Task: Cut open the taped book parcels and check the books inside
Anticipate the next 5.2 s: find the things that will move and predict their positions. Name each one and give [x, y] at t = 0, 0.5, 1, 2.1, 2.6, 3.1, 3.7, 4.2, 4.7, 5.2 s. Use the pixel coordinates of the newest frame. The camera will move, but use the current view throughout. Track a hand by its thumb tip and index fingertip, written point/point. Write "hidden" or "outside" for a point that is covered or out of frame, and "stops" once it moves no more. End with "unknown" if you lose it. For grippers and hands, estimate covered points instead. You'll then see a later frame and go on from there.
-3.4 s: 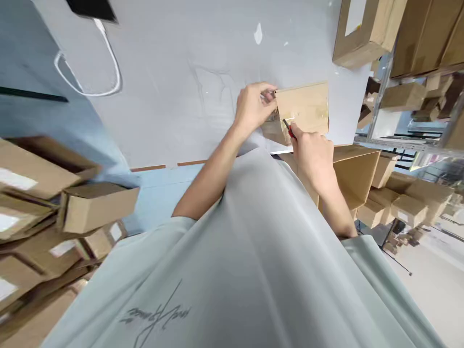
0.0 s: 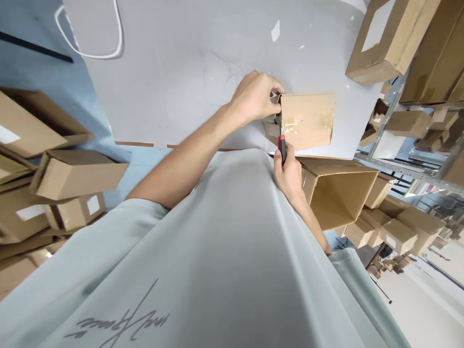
small taped cardboard box: [304, 121] [304, 124] [303, 122] [293, 121] [295, 123] [290, 121] stops
red and black utility knife: [282, 145] [275, 138] [267, 140] [317, 143] [317, 142] [316, 143] [312, 150] [316, 142] [315, 140] [312, 150]
left hand: [285, 107]/[287, 100] [286, 110]/[287, 102] [279, 106]/[285, 99] [313, 123]/[314, 121] [320, 124]/[320, 124] [319, 124]/[321, 122] [320, 125]/[324, 119] [320, 127]/[320, 121] stops
right hand: [277, 152]/[280, 144] [270, 142]/[267, 146] [262, 140]/[258, 148] [319, 148]/[312, 136] [319, 145]/[312, 136] [318, 144]/[310, 136] [311, 149]/[309, 146] [316, 145]/[313, 138] [316, 139]/[313, 136] [312, 155]/[309, 151]

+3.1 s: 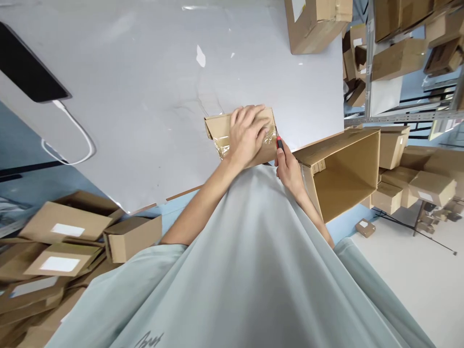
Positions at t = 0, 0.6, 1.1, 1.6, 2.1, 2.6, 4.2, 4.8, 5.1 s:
red and black utility knife: [280, 145] [281, 152] [278, 145] [279, 141] [280, 152] [278, 143] hidden [254, 136] [227, 149]
left hand: [271, 127]/[276, 122] [272, 128]/[276, 118] [274, 130]/[275, 121] [273, 128]/[272, 119] [273, 130]/[272, 122] [272, 129]/[272, 121] [217, 159]/[211, 157] [216, 159]/[214, 159] [218, 158]/[216, 157]
right hand: [279, 148]/[274, 139] [277, 154]/[279, 147] [276, 151]/[277, 140] [276, 143]/[278, 136] [280, 159]/[281, 152] [278, 152]/[283, 144] unknown

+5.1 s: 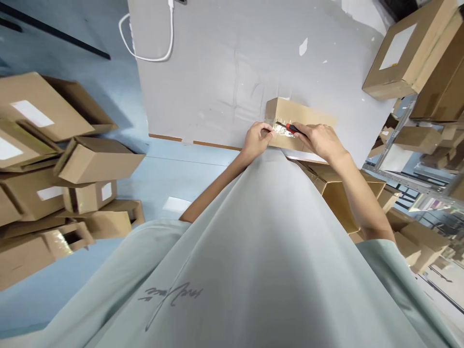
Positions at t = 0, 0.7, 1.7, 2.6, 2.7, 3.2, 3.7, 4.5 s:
small taped cardboard box: [299, 125] [298, 126] [312, 141] [308, 136] [306, 138] [293, 134] [312, 131] [317, 126]
red and black utility knife: [296, 130] [286, 124] [356, 159] [335, 132] [334, 133] [326, 141] [341, 132] [305, 142]
left hand: [272, 133]/[271, 132] [273, 133]/[271, 132] [279, 136]/[278, 136] [274, 118]/[271, 130] [271, 121]/[270, 131] [248, 109]/[244, 118] [286, 114]/[279, 115] [297, 108]/[297, 99]
right hand: [295, 134]/[291, 128] [288, 129]/[288, 126] [353, 160]/[348, 158] [329, 129]/[326, 139] [332, 130]/[325, 141] [317, 138]/[317, 147] [334, 134]/[332, 136] [304, 142]/[302, 133]

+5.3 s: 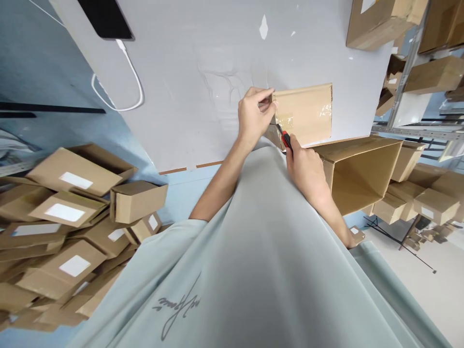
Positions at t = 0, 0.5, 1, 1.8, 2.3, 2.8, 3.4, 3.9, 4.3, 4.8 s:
red and black utility knife: [286, 139] [283, 140] [326, 118] [320, 114] [317, 114] [302, 146] [289, 143] [284, 148] stops
left hand: [279, 100]/[277, 89] [276, 98]/[275, 86] [282, 106]/[273, 92] [291, 155]/[273, 116] [289, 157]/[269, 117] [288, 137]/[271, 104] [279, 106]/[273, 102] [280, 106]/[274, 101] [282, 105]/[277, 98] [284, 105]/[280, 100]
right hand: [288, 150]/[290, 136] [287, 154]/[289, 139] [314, 125]/[314, 110] [318, 122]/[310, 116] [314, 121]/[310, 115] [306, 154]/[298, 136] [295, 162]/[293, 138] [290, 167]/[290, 143] [286, 165]/[288, 140] [286, 165]/[290, 139]

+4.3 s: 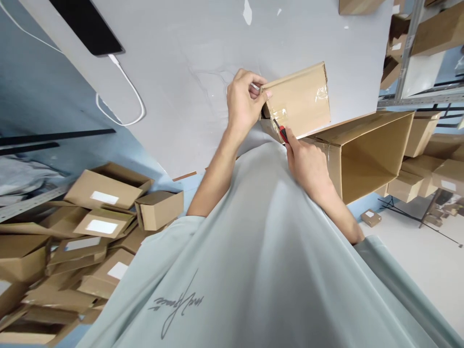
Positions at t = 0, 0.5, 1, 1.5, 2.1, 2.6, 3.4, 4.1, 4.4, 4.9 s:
small taped cardboard box: [297, 102] [299, 103] [303, 106] [300, 100] [297, 101] [299, 101] [294, 107] [302, 103] [293, 106] [276, 109]
red and black utility knife: [283, 134] [285, 133] [285, 133] [295, 142] [342, 103] [338, 94] [335, 118] [331, 91] [332, 90] [352, 95]
left hand: [276, 89]/[270, 83] [278, 89]/[274, 85] [280, 87]/[272, 89] [276, 85]/[271, 80] [325, 102]/[326, 95] [326, 101]/[325, 95] [320, 104]/[319, 102] [290, 110]/[248, 90] [281, 118]/[248, 111] [253, 120]/[230, 117]
right hand: [289, 152]/[288, 126] [290, 151]/[290, 125] [286, 145]/[289, 127] [304, 155]/[299, 135] [342, 117]/[345, 92] [334, 116]/[335, 87] [339, 129]/[335, 115] [330, 99]/[327, 99] [324, 99]/[322, 95] [301, 94]/[292, 97]

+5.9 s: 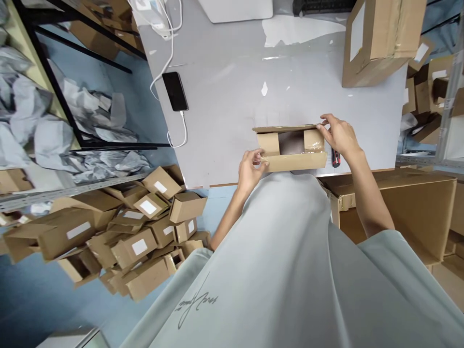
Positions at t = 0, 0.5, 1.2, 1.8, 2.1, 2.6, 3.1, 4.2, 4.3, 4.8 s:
small taped cardboard box: [290, 148] [293, 148] [291, 157] [286, 154] [290, 151] [295, 154] [293, 159] [308, 201] stops
pink illustrated book: [291, 144] [291, 144] [291, 144] [291, 144] [291, 144] [287, 152] [287, 157] [334, 163] [319, 156] [326, 161]
left hand: [266, 163]/[264, 153] [266, 183]/[269, 185] [289, 170]/[286, 160] [288, 169]/[282, 137] [285, 168]/[279, 135] [308, 153]/[304, 154] [303, 158]/[300, 154] [266, 146]/[265, 116] [271, 145]/[255, 107] [294, 156]/[280, 138]
right hand: [318, 127]/[318, 119] [316, 108]/[319, 108] [301, 159]/[295, 148] [298, 163]/[292, 156] [315, 159]/[312, 146] [316, 161]/[319, 145] [315, 165]/[314, 150] [327, 153]/[327, 139] [325, 151]/[330, 138] [331, 160]/[336, 148]

